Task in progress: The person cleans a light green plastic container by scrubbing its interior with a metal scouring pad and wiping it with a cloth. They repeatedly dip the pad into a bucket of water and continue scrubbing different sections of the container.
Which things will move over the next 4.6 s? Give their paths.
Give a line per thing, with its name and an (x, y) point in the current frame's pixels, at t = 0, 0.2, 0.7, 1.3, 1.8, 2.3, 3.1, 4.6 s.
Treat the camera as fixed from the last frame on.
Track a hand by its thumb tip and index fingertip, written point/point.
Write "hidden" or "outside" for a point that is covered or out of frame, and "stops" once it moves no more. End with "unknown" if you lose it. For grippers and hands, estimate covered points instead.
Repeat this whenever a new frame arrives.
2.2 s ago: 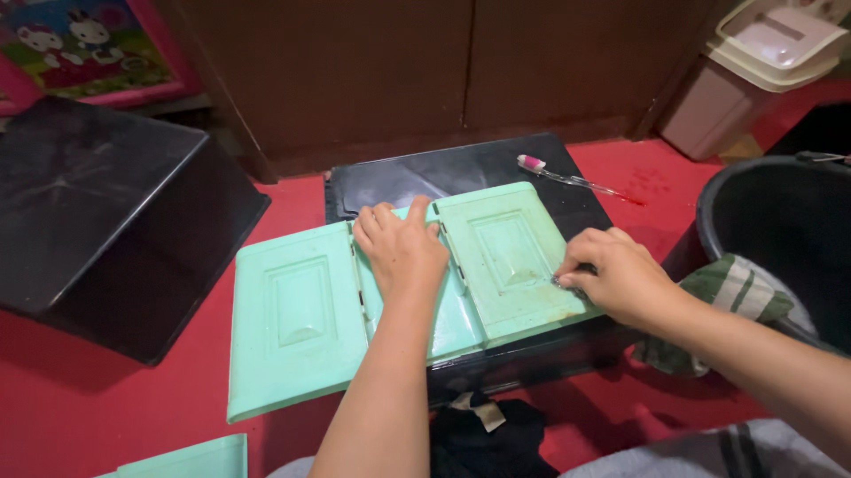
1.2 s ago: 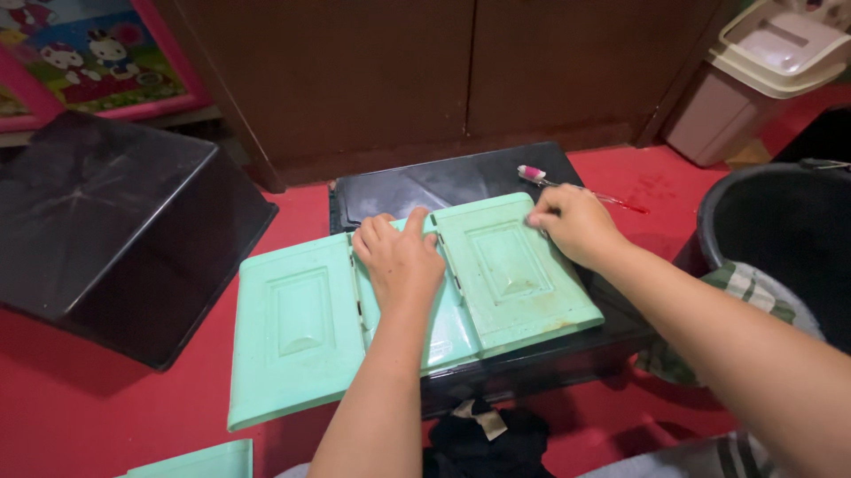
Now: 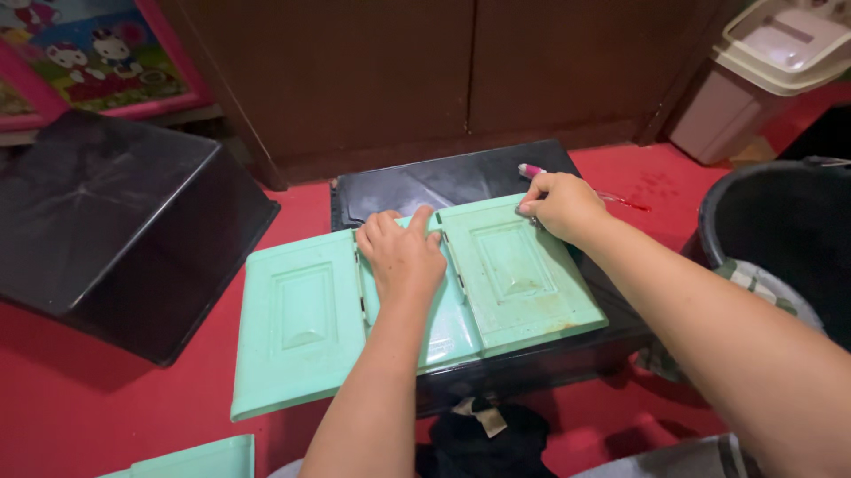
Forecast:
metal scouring pad: (535, 218) (562, 250) (539, 225) (532, 223) (529, 222) (540, 225) (579, 275) (521, 224)
right hand: (523, 208)/(530, 211) (549, 249)/(556, 248) (531, 220)/(539, 219) (530, 224)/(534, 225) (526, 219)/(531, 217) (545, 237)/(533, 217) (571, 279)/(570, 267) (514, 221)/(512, 221)

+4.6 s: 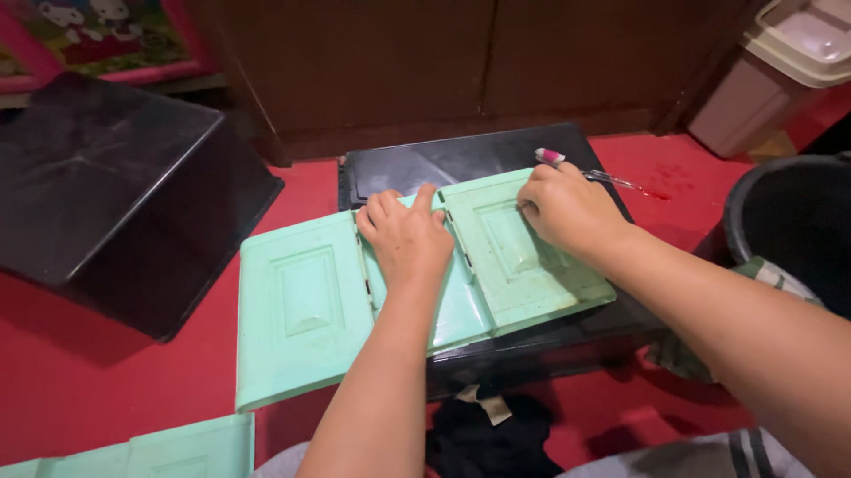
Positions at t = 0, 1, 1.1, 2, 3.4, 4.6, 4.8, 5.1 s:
metal scouring pad: (528, 210) (527, 216) (529, 217) (498, 236) (777, 176) (811, 280) (835, 250) (612, 215)
right hand: (521, 206)/(519, 206) (528, 219)/(525, 220) (527, 220)/(524, 219) (493, 243)/(493, 243) (794, 196)/(772, 169) (827, 298)/(820, 270) outside (649, 224)/(610, 201)

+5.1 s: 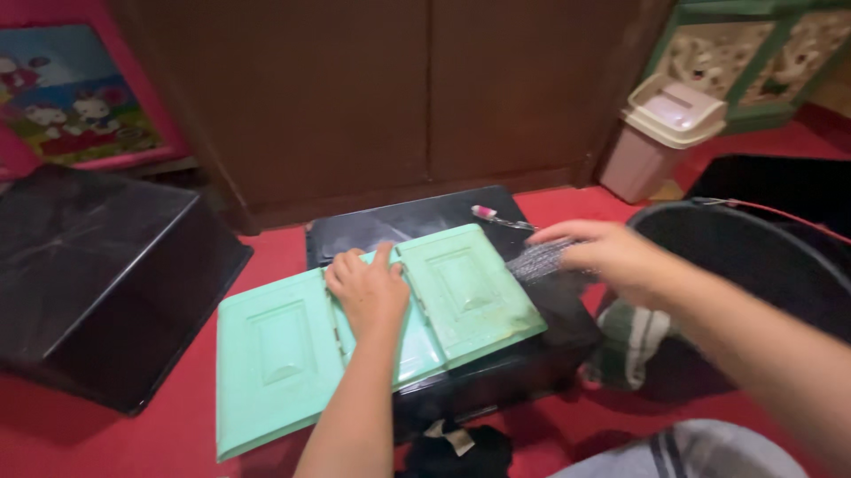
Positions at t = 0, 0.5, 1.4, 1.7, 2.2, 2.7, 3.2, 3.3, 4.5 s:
metal scouring pad: (539, 259) (462, 310) (448, 263) (435, 263) (436, 266) (434, 263) (437, 267) (461, 259) (436, 266)
right hand: (566, 264)/(537, 248) (466, 320)/(456, 304) (453, 267)/(451, 260) (437, 267)/(441, 262) (442, 266)/(448, 262) (441, 267)/(438, 262) (450, 266)/(447, 265) (469, 265)/(465, 264) (442, 267)/(441, 266)

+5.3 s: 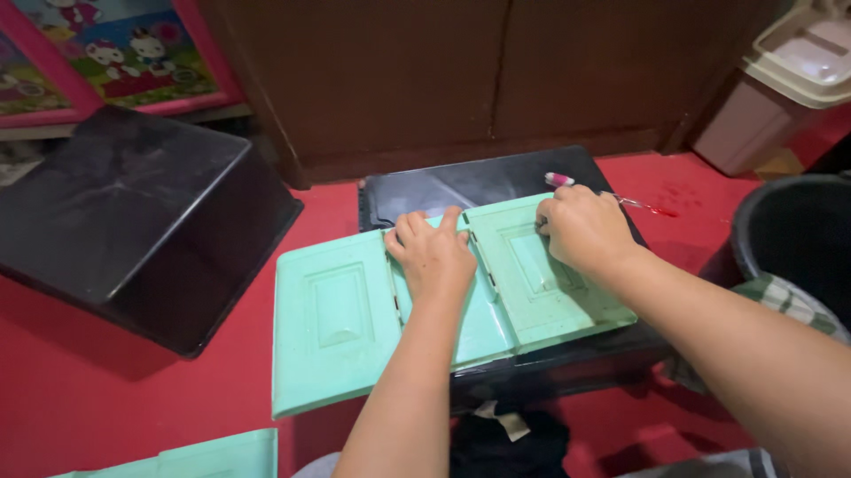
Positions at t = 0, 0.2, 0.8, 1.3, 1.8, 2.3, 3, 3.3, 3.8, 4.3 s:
metal scouring pad: (543, 226) (562, 253) (531, 291) (545, 282) (564, 277) (531, 286) (540, 268) (539, 255) (543, 234) (539, 234)
right hand: (551, 232)/(548, 231) (566, 258)/(561, 254) (541, 295)/(536, 295) (550, 285)/(550, 284) (569, 280)/(569, 280) (538, 286)/(536, 285) (542, 273)/(539, 271) (542, 262)/(540, 262) (535, 242)/(536, 242) (537, 241)/(535, 242)

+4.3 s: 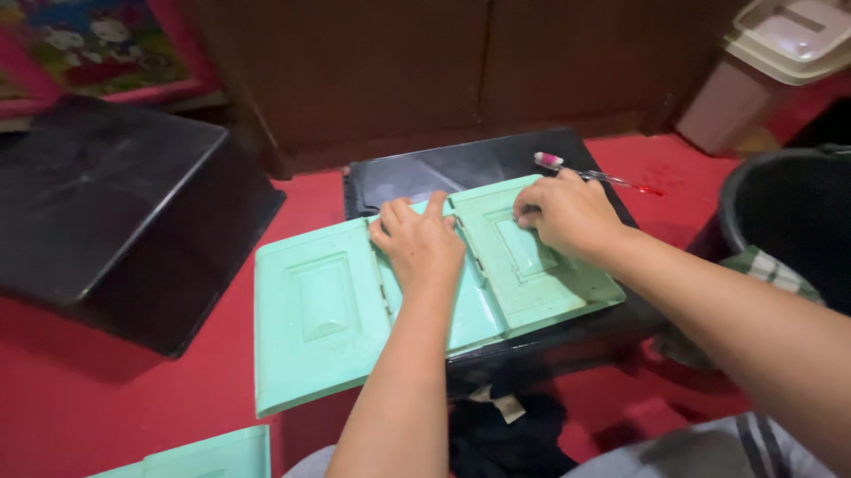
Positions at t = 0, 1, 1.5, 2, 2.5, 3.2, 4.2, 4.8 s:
metal scouring pad: (528, 216) (509, 221) (500, 223) (565, 266) (580, 279) (509, 302) (510, 308) (578, 273)
right hand: (527, 224)/(524, 224) (497, 226)/(499, 225) (501, 230)/(500, 223) (567, 272)/(555, 261) (583, 285)/(573, 274) (528, 308)/(524, 306) (523, 313)/(516, 315) (575, 281)/(571, 274)

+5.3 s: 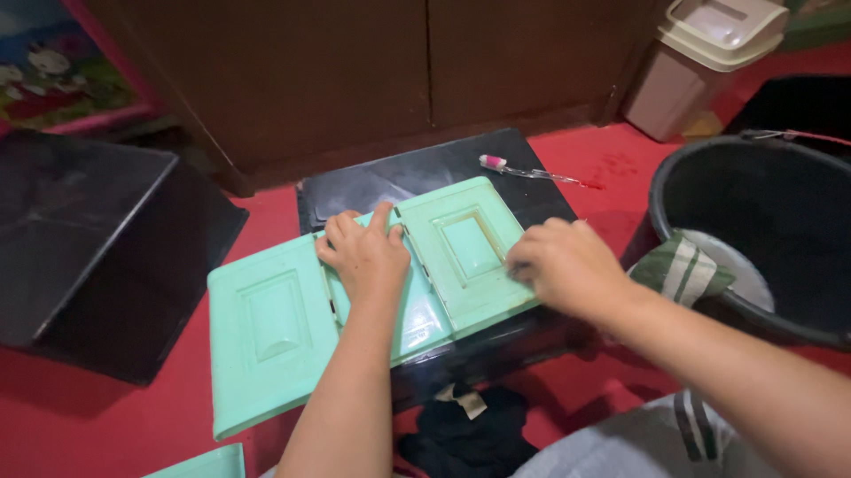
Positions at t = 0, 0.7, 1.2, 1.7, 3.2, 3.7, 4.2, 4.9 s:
metal scouring pad: (519, 271) (473, 296) (508, 248) (405, 216) (396, 206) (396, 206) (479, 190) hidden
right hand: (520, 277)/(513, 274) (481, 301)/(470, 299) (506, 252)/(503, 250) (415, 215)/(412, 210) (407, 205)/(403, 202) (407, 207)/(404, 206) (477, 197)/(477, 197) (414, 223)/(413, 216)

